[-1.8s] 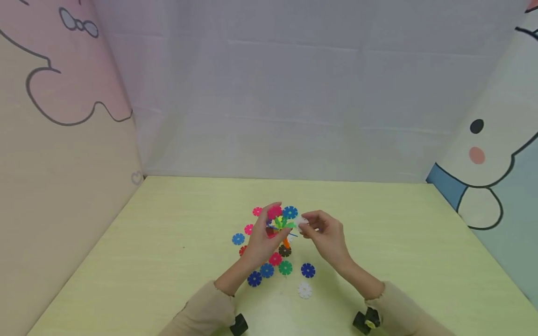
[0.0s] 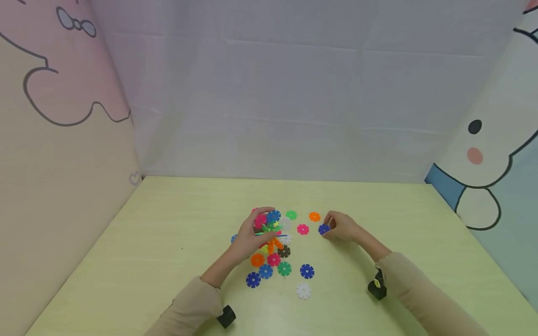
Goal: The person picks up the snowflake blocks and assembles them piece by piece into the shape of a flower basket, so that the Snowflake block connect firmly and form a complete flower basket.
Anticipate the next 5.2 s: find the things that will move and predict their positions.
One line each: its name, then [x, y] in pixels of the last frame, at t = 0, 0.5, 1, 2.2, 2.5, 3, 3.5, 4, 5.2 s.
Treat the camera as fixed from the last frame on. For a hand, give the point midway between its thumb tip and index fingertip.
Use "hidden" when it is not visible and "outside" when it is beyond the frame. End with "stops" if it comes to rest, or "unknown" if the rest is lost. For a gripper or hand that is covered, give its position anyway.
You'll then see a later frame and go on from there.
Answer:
multicolored snowflake block assembly: [272, 231] [277, 228] [279, 229] [278, 226] [278, 226] [283, 235] [270, 233] [272, 232] [281, 232]
white snowflake block: [284, 224] [288, 217] [289, 217] [286, 213] [285, 212] [282, 221] [267, 218] [268, 216] [276, 219]
dark blue snowflake block: [324, 229] [298, 228] [299, 225] [294, 219] [293, 219] [294, 223] [280, 220] [281, 217] [289, 217]
dark blue snowflake block: [307, 271] [307, 271] [307, 271] [307, 271] [307, 271] [307, 271] [307, 271] [307, 259] [299, 224]
right hand: [323, 231] [298, 226] [297, 225] [293, 219] [292, 218] [292, 222] [302, 258] [304, 257] [296, 224]

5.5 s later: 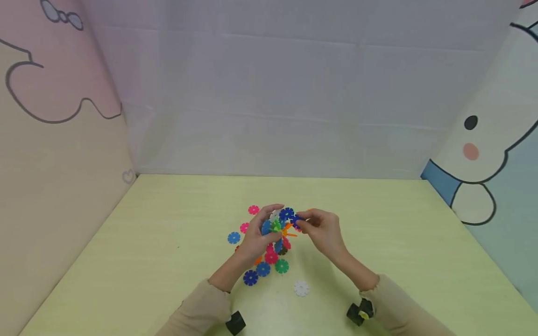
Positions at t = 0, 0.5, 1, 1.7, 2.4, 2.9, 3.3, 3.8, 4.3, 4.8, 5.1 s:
multicolored snowflake block assembly: [280, 230] [280, 229] [279, 230] [266, 230] [274, 230] [277, 232] [277, 232] [280, 230] [271, 241] [268, 236] [270, 233]
white snowflake block: [274, 216] [274, 215] [273, 215] [255, 217] [262, 218] [264, 222] [264, 222] [268, 225] hidden hidden hidden
dark blue snowflake block: [287, 215] [286, 214] [285, 215] [266, 213] [272, 213] [273, 215] [273, 213] [275, 214] hidden hidden hidden
dark blue snowflake block: [298, 222] [297, 221] [294, 221] [278, 217] [286, 216] [287, 215] [287, 212] [288, 212] hidden hidden hidden
white snowflake block: [301, 288] [301, 288] [301, 288] [300, 288] [302, 228] [297, 225] [298, 221] [296, 220] [284, 227] [280, 220] [281, 218]
left hand: [282, 220] [281, 220] [280, 218] [266, 215] [272, 214] [278, 218] [279, 218] [283, 219] [274, 224] [268, 218] [268, 217]
right hand: [295, 220] [294, 219] [291, 220] [294, 277] [299, 230] [294, 222] [294, 220] [294, 220] [294, 218] [300, 229] [295, 226]

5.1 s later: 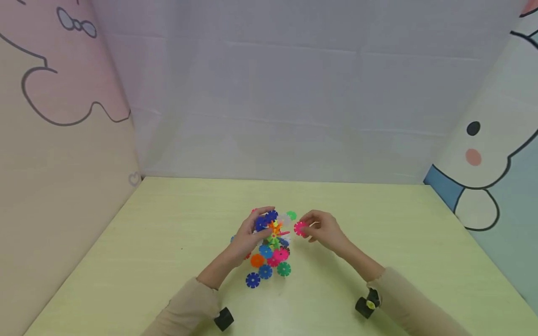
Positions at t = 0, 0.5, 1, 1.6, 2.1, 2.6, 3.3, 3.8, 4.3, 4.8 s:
multicolored snowflake block assembly: [273, 235] [280, 235] [281, 237] [283, 243] [274, 244] [275, 241] [278, 234] [274, 232] [279, 234] [279, 232]
white snowflake block: [284, 220] [287, 219] [288, 220] [283, 225] [272, 226] [273, 222] [274, 217] [269, 215] [274, 216] [274, 213]
pink snowflake block: [300, 228] [298, 228] [295, 229] [294, 230] [284, 231] [286, 227] [286, 220] [282, 216] [286, 219] [288, 215]
orange snowflake block: [313, 216] [313, 216] [313, 216] [314, 216] [314, 216] [314, 221] [297, 227] stops
left hand: [272, 219] [279, 221] [281, 223] [283, 228] [272, 228] [273, 225] [277, 223] [272, 219] [277, 221] [278, 219]
right hand: [298, 228] [297, 228] [294, 229] [296, 225] [313, 215] [311, 220] [295, 228] [296, 224] [294, 228] [295, 223]

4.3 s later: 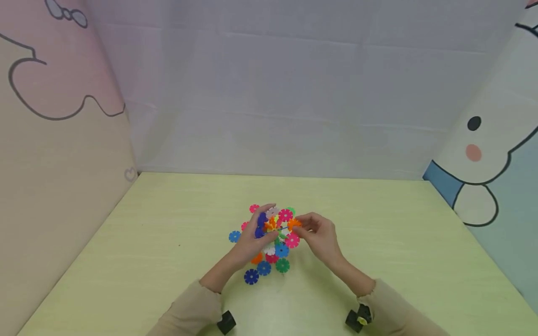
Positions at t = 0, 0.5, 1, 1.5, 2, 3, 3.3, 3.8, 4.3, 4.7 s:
multicolored snowflake block assembly: [277, 231] [278, 229] [283, 232] [282, 232] [287, 224] [285, 225] [283, 230] [282, 232] [281, 228] [273, 224]
right hand: [293, 225] [294, 220] [297, 222] [293, 218] [296, 211] [291, 222] [292, 222] [290, 226] [292, 229] [286, 224]

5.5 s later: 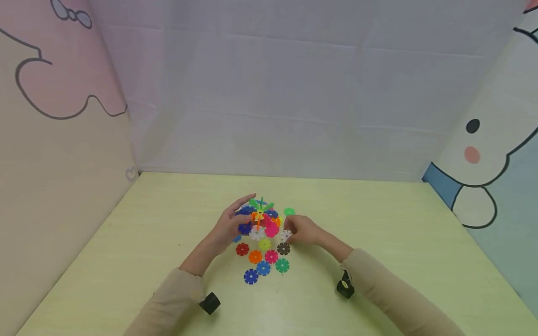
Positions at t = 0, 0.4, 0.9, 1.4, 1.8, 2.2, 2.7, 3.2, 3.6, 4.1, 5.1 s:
multicolored snowflake block assembly: [260, 218] [264, 223] [272, 230] [268, 218] [269, 212] [269, 214] [272, 216] [266, 214] [259, 216] [262, 216] [274, 218]
white snowflake block: [286, 235] [290, 209] [285, 206] [288, 202] [293, 204] [292, 207] [291, 208] [286, 204] [277, 204] [278, 205] [288, 202]
left hand: [252, 205] [257, 207] [268, 215] [263, 203] [263, 202] [265, 205] [269, 203] [263, 200] [251, 200] [254, 203] [267, 208]
right hand: [284, 236] [290, 208] [284, 204] [287, 200] [291, 202] [290, 206] [293, 208] [295, 198] [291, 207] [290, 214] [300, 210]

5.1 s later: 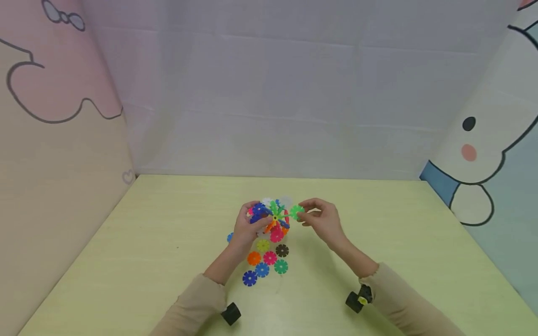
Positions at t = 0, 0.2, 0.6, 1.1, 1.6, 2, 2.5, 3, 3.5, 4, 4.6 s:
multicolored snowflake block assembly: [272, 218] [271, 219] [270, 218] [270, 215] [272, 217] [274, 217] [278, 216] [275, 229] [260, 224] [255, 222] [263, 220]
white snowflake block: [285, 203] [284, 202] [283, 201] [284, 201] [285, 203] [288, 203] [290, 202] [279, 212] [263, 209] [257, 206] [265, 204]
light green snowflake block: [297, 213] [296, 213] [294, 212] [291, 211] [293, 214] [294, 214] [295, 210] [289, 215] [274, 211] [268, 208] [277, 205]
brown snowflake block: [282, 250] [282, 250] [282, 250] [282, 250] [282, 250] [282, 250] [282, 250] [282, 250] [282, 250] [282, 250] [291, 218]
left hand: [264, 209] [263, 210] [262, 209] [263, 209] [266, 211] [268, 210] [267, 206] [276, 219] [257, 216] [250, 213] [259, 209]
right hand: [297, 211] [296, 211] [294, 211] [291, 209] [293, 211] [294, 211] [297, 208] [289, 212] [283, 231] [281, 251] [291, 218]

